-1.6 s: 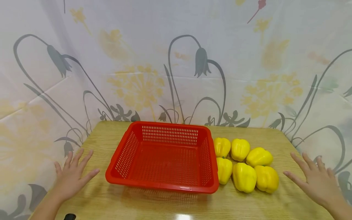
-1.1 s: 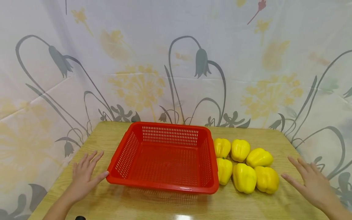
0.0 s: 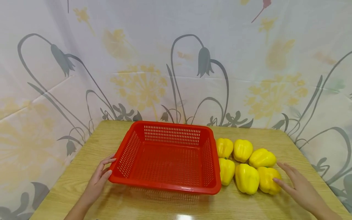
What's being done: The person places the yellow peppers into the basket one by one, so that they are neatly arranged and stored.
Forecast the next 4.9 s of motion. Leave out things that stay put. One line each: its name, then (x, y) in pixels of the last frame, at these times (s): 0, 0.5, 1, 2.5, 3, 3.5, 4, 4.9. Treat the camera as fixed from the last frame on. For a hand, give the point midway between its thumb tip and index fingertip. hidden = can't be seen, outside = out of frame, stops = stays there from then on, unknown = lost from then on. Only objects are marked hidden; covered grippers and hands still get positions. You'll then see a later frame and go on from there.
yellow bell pepper: (269, 181) (269, 181) (269, 180) (268, 167) (260, 160) (244, 151) (229, 146) (214, 139)
right hand: (276, 169) (271, 173) (271, 173) (272, 161) (264, 152) (249, 145) (234, 140) (217, 133)

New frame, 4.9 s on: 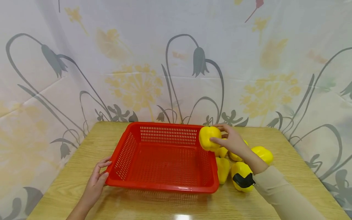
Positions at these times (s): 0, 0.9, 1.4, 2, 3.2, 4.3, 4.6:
yellow bell pepper: (210, 139) (190, 131) (175, 132) (157, 136) (142, 145) stops
right hand: (213, 132) (193, 124) (178, 126) (160, 130) (151, 138) (156, 142) (163, 147)

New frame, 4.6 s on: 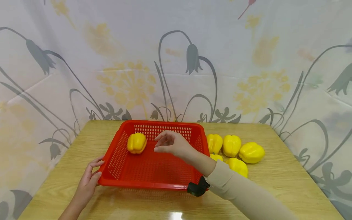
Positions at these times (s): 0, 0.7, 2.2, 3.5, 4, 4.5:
right hand: (157, 145) (181, 147) (224, 151) (233, 169) (233, 169) (231, 166)

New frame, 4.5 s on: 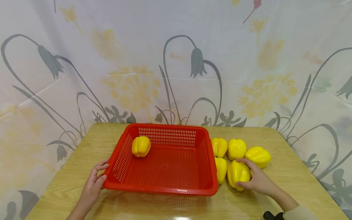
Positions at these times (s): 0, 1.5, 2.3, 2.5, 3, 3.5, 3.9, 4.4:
yellow bell pepper: (239, 175) (238, 157) (217, 150) (214, 149) (204, 145) (189, 140) (176, 139) (163, 143)
right hand: (236, 170) (236, 155) (215, 147) (211, 146) (203, 141) (188, 137) (175, 137) (162, 141)

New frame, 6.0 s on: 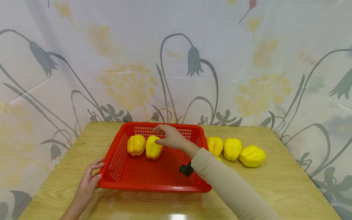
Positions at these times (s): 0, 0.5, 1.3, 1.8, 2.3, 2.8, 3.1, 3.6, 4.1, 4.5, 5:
yellow bell pepper: (219, 160) (219, 160) (219, 160) (219, 160) (219, 160) (219, 160) (219, 160) (216, 168) (216, 166) (218, 160) (220, 150)
right hand: (156, 137) (159, 136) (178, 151) (194, 160) (206, 162) (212, 161) (215, 160) (213, 160) (216, 157) (221, 152) (224, 141)

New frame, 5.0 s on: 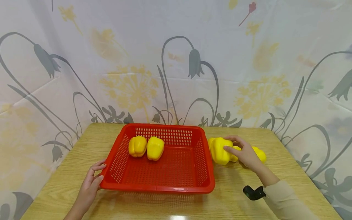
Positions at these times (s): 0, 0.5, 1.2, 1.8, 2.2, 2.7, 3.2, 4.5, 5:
yellow bell pepper: (221, 151) (216, 145) (204, 141) (188, 137) (178, 139) (175, 147) (172, 149) stops
right hand: (225, 142) (220, 137) (206, 132) (190, 129) (181, 132) (176, 140) (177, 144) (185, 138) (200, 146)

